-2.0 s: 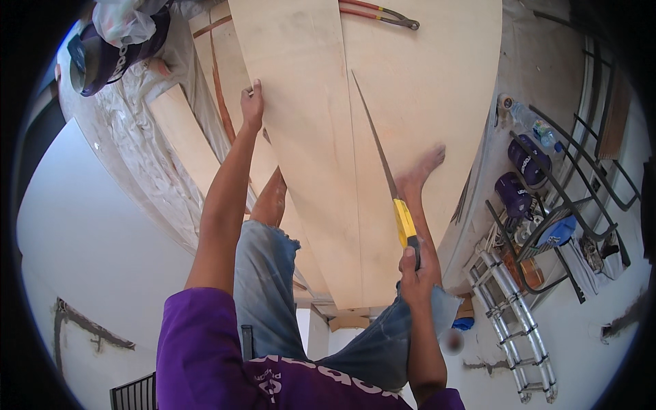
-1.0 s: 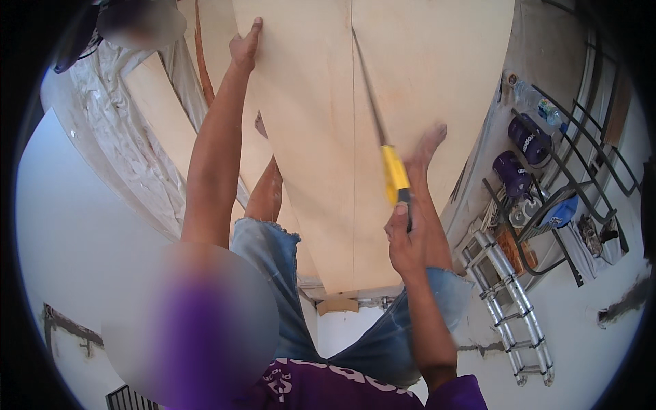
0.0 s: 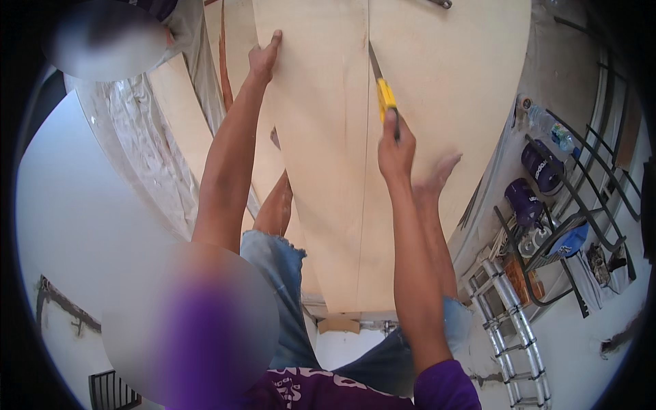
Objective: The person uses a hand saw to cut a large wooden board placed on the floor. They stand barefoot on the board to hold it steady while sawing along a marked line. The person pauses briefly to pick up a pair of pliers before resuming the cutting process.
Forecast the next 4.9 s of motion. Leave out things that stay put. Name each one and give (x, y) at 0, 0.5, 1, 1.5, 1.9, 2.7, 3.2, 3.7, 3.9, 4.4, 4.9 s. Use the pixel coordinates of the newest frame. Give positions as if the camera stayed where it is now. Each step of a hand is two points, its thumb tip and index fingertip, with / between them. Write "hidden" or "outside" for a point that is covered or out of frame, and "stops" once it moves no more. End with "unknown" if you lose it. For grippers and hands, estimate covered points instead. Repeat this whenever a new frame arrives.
yellow-handled hand saw: (384, 92) (382, 110) (384, 147) (393, 178) (381, 151) (383, 95) (379, 112) (381, 140) (387, 163) (385, 136) (382, 112)
large plywood board: (381, 138) (370, 142) (368, 143) (376, 144) (367, 145) (369, 145) (366, 151) (373, 151) stops
right hand: (390, 124)/(387, 126) (389, 149)/(386, 146) (386, 175)/(385, 168) (393, 210)/(390, 203) (382, 180)/(389, 166) (386, 131)/(383, 142) (382, 142)/(380, 146) (387, 171)/(384, 175) (390, 196)/(390, 191) (388, 172)/(389, 168) (384, 151)/(382, 154)

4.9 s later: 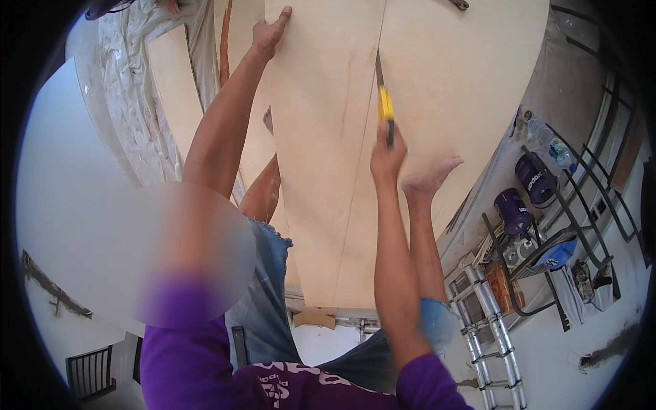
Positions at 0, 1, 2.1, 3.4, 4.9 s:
large plywood board: (367, 143) (362, 144) (359, 144) (366, 115) (366, 115)
red-handled pliers: (457, 3) (457, 3) (457, 3) outside hidden
left hand: (287, 10)/(270, 20) (288, 10)/(269, 22) (281, 18)/(259, 28) (273, 132)/(284, 135) (200, 255)/(198, 225)
right hand: (381, 141)/(379, 146) (377, 123)/(375, 135) (385, 108)/(399, 97) (420, 24)/outside (229, 220)/(244, 170)

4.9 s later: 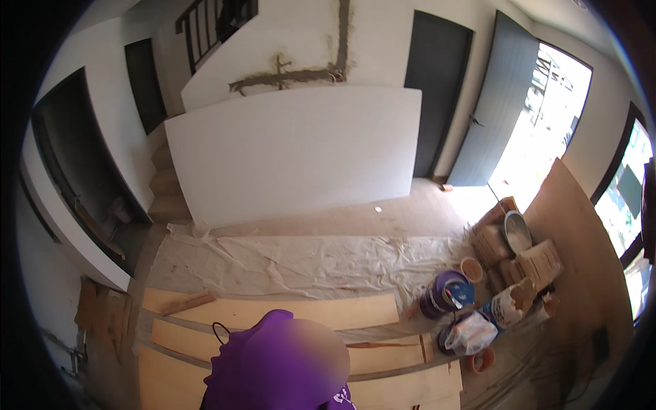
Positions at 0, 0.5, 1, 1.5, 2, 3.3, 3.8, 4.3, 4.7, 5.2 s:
left hand: (343, 369)/(343, 362) (368, 379)/(398, 382) (334, 372)/(353, 366) outside (328, 358)/(329, 351) (360, 401)/(369, 398) (343, 402)/(349, 399) (338, 360)/(340, 358) (354, 373)/(355, 369) (364, 391)/(364, 387)
right hand: (388, 397)/(396, 398) (382, 349)/(389, 348) (385, 365)/(391, 365) (372, 372)/(374, 372) (377, 369)/(379, 370) outside outside outside outside outside

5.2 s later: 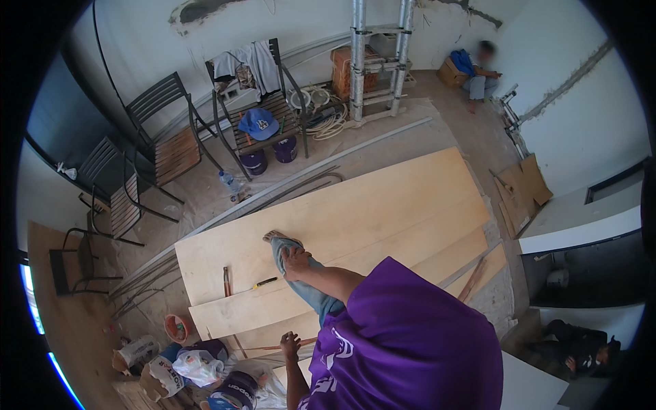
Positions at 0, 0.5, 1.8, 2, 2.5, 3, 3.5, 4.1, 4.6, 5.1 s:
left hand: (291, 331)/(292, 331) (293, 330)/(294, 331) (296, 323)/(298, 324) (297, 327)/(298, 328) (302, 334)/(303, 335) (292, 322)/(292, 323) (297, 322)/(297, 323) (299, 337)/(298, 337) (313, 345)/(314, 345) (313, 341)/(314, 341)
right hand: (289, 275)/(287, 248) (289, 273)/(288, 245) (293, 274)/(290, 246) (292, 276)/(289, 248) (291, 272)/(286, 252) (293, 276)/(289, 254) (298, 278)/(296, 255) (322, 257)/(324, 254) (381, 287)/(386, 283) (369, 255)/(373, 254)

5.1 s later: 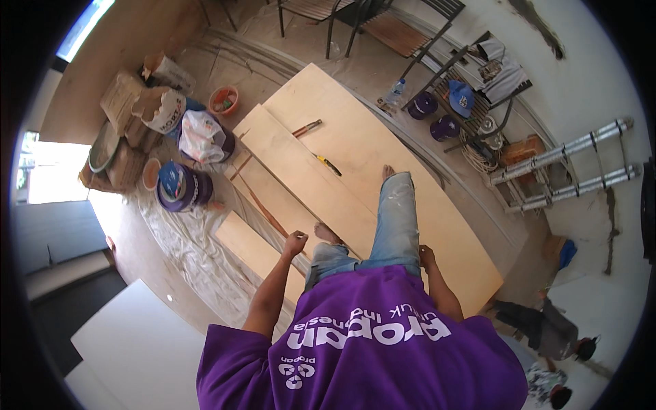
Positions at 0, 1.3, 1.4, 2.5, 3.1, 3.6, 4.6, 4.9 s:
large plywood board: (364, 190) (364, 190) (364, 190) (364, 190) (364, 190) (364, 190) (335, 177) (334, 176)
left hand: (306, 235)/(303, 236) (302, 234)/(297, 235) (302, 238)/(297, 239) (305, 231)/(301, 230) (314, 242)/(310, 243) (322, 256)/(321, 258) (292, 180)/(285, 192) (291, 183)/(286, 194)
right hand: (415, 244)/(414, 248) (409, 184)/(409, 187) (408, 183)/(408, 186) (402, 177)/(407, 178) (359, 213)/(357, 204) (369, 210)/(370, 203) (331, 166)/(331, 159) (329, 168)/(332, 166)

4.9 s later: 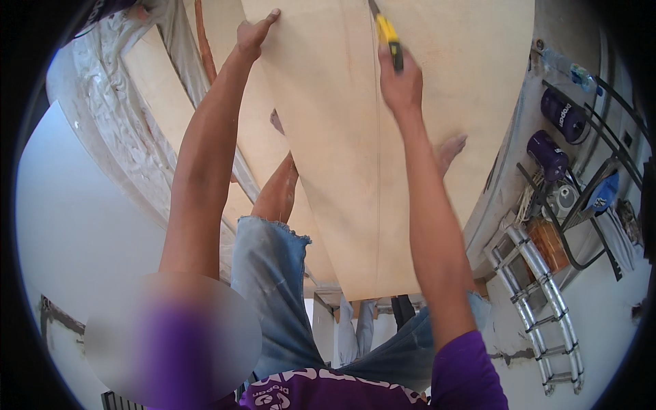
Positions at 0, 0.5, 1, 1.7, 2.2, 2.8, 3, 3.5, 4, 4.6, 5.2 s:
yellow-handled hand saw: (386, 31) (386, 14) (390, 35) (411, 119) (411, 119) (396, 47) (407, 88) (415, 126) (403, 80) (409, 52) (430, 134)
large plywood board: (379, 128) (382, 116) (382, 115) (386, 111) (386, 112) (385, 112) (388, 114) (391, 118) (386, 124) (391, 126) (396, 129)
right hand: (382, 49)/(390, 47) (385, 33)/(386, 48) (393, 58)/(390, 69) (423, 157)/(414, 143) (421, 158)/(414, 149) (404, 76)/(404, 91) (422, 124)/(418, 130) (422, 167)/(420, 156) (397, 119)/(395, 100) (404, 82)/(406, 75) (429, 164)/(429, 141)

